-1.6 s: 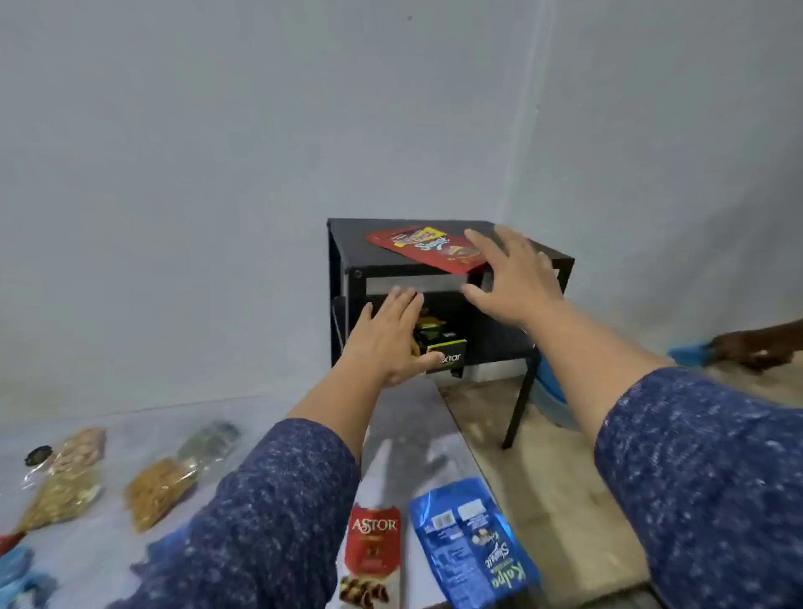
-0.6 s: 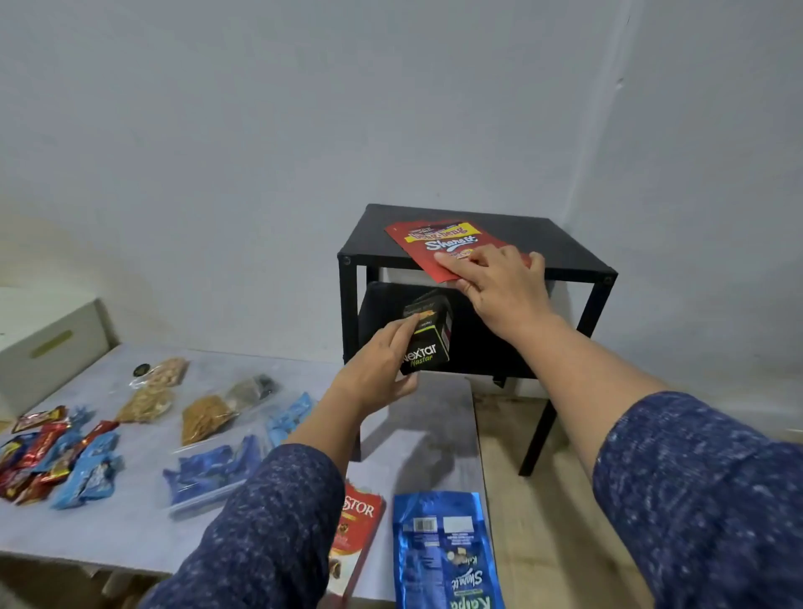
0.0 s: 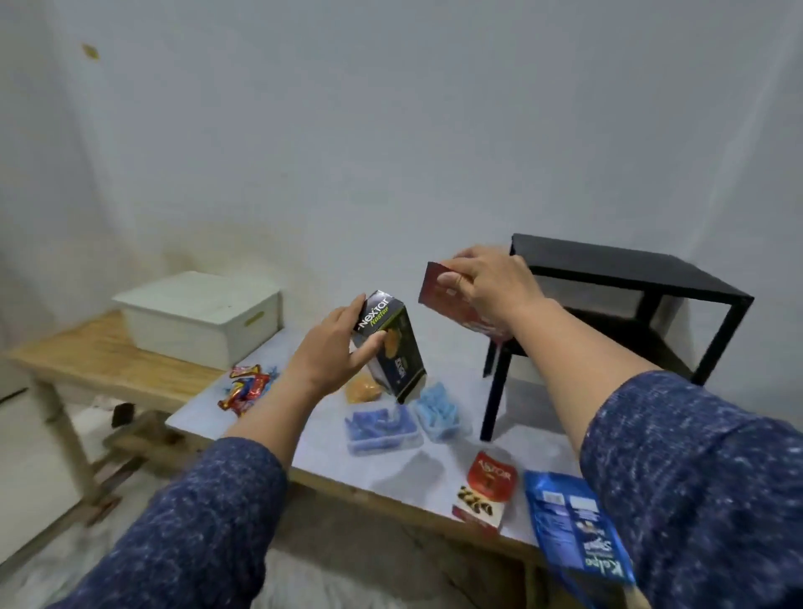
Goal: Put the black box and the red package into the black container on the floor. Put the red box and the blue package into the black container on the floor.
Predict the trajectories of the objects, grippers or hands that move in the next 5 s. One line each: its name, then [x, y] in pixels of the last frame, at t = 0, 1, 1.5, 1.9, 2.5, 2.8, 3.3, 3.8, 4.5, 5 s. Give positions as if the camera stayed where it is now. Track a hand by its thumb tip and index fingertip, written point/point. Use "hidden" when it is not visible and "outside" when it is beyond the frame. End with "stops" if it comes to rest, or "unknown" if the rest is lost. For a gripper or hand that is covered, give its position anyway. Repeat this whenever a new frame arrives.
black Nextar box: [390, 345] outside outside outside outside outside hidden hidden hidden hidden
red snack pouch: [459, 301] outside outside outside outside outside hidden hidden hidden hidden
left hand: [383, 331]/[362, 291] outside unknown
right hand: [440, 272]/[437, 267] outside outside outside outside outside outside [78, 305]/[99, 279] [375, 389]/[405, 368] [473, 516]/[517, 491]

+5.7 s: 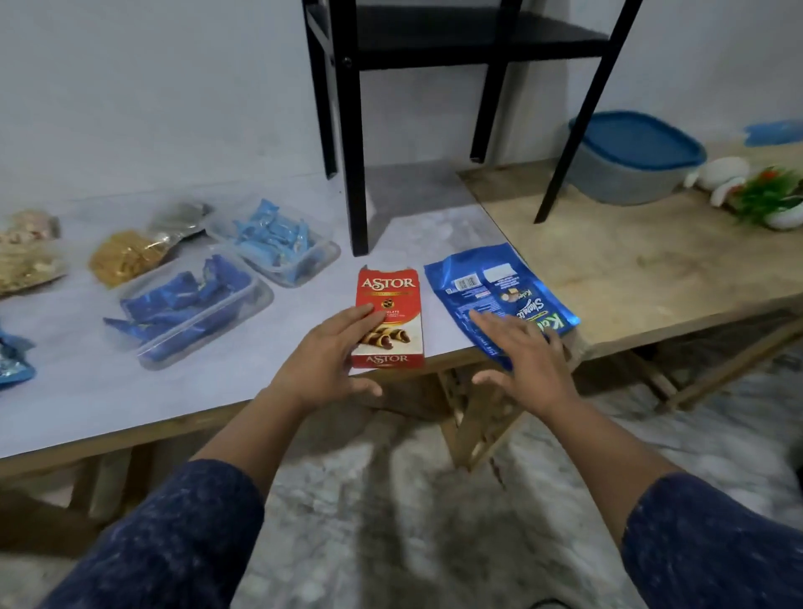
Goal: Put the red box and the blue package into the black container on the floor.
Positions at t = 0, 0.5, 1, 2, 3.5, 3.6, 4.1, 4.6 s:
red Astor box: [388, 318] [390, 303] outside hidden hidden hidden hidden hidden
blue Kalpa pouch: [499, 299] [470, 294] [204, 222] hidden hidden hidden hidden hidden
left hand: [386, 386]/[381, 308] [400, 330]/[374, 262] outside unknown
right hand: [470, 372]/[475, 306] [476, 308]/[465, 265] [158, 167]/[89, 94] unknown

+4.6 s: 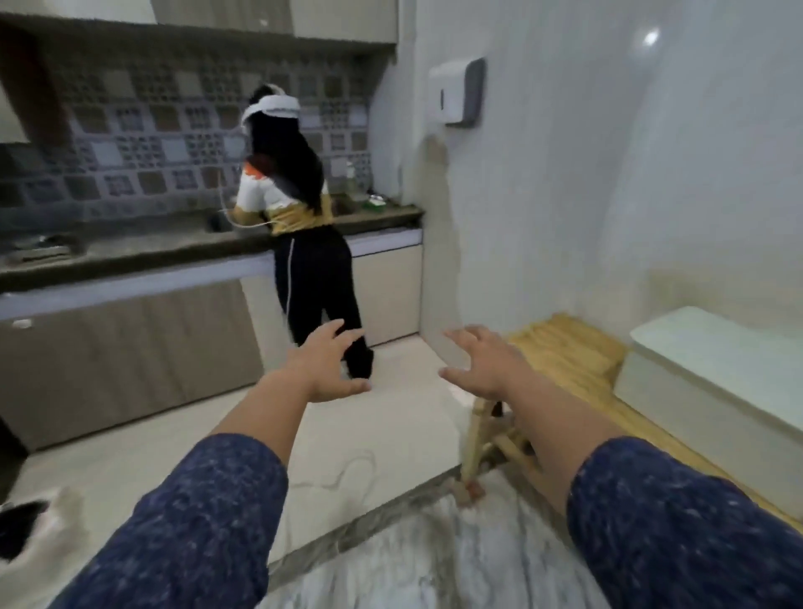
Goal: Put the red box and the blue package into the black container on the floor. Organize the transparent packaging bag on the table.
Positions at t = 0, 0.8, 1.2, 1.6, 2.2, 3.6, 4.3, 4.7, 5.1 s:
left hand: [372, 381]/[361, 325] outside outside outside outside outside outside outside outside
right hand: [439, 366]/[443, 323] outside outside outside outside outside outside outside outside

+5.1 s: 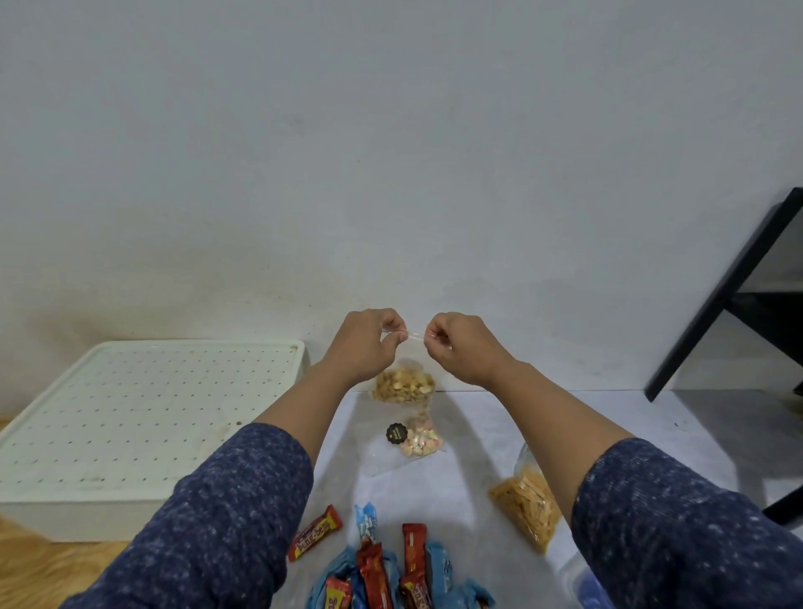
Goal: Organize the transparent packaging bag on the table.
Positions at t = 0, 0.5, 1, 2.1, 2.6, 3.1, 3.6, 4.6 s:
clear bag of pale nuts: [404, 375] [410, 385] [421, 383] [420, 375] [447, 362] [548, 363] [594, 372] [573, 369]
left hand: [402, 330]/[405, 335] [407, 333]/[408, 339] [426, 329]/[425, 333] [432, 333]/[435, 321] [448, 322]/[448, 302] [520, 351]/[536, 329] [553, 371]/[568, 357] [552, 468]/[567, 415]
right hand: [431, 340]/[430, 346] [439, 339]/[435, 347] [444, 329]/[434, 335] [446, 328]/[446, 333] [489, 345]/[461, 335] [560, 351]/[555, 338] [591, 364]/[580, 360] [581, 471]/[580, 430]

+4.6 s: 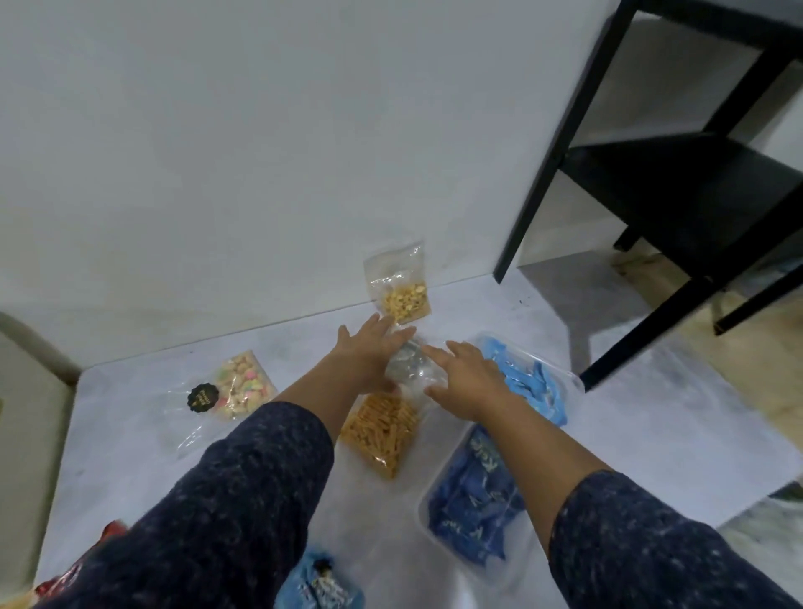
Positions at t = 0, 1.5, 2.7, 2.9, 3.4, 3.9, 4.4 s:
clear bag of orange snack sticks: [381, 427] [190, 425] [142, 312] [142, 359] [111, 320] [88, 356] [113, 327]
left hand: [396, 388]/[410, 323] [129, 303]/[145, 309] [54, 236]/[45, 196] [59, 236]/[45, 199] [40, 226]/[34, 195] outside/[5, 162] [13, 195]/outside
right hand: [424, 384]/[423, 338] [173, 319]/[180, 316] [127, 220]/[112, 235] [99, 233]/[95, 241] [92, 224]/[87, 238] [52, 207]/[52, 231] [38, 174]/[49, 192]

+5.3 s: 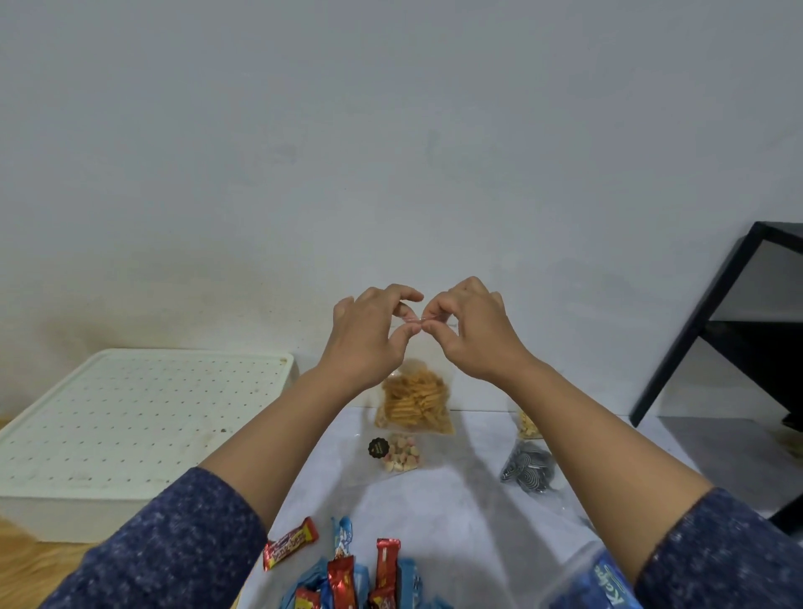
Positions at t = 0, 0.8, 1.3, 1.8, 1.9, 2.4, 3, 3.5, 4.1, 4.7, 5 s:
clear bag of orange snack sticks: [414, 389] [418, 382] [417, 371] [421, 374] [423, 375] [417, 366] [400, 362] [473, 398] [493, 407] [488, 381] [488, 381]
left hand: [418, 318]/[419, 290] [423, 314]/[428, 288] [418, 309]/[424, 289] [437, 313]/[420, 318] [440, 311]/[426, 317] [424, 304]/[419, 305] [416, 308]/[414, 309] [440, 362]/[473, 372] [470, 380]/[483, 373] [532, 412]/[542, 401] [597, 516]/[583, 475]
right hand: [421, 316]/[422, 324] [436, 318]/[437, 326] [437, 318]/[439, 321] [445, 317]/[449, 324] [447, 319]/[457, 325] [433, 300]/[443, 320] [439, 325]/[429, 320] [520, 366]/[494, 363] [519, 377]/[502, 374] [582, 414]/[565, 394] [612, 471]/[597, 445]

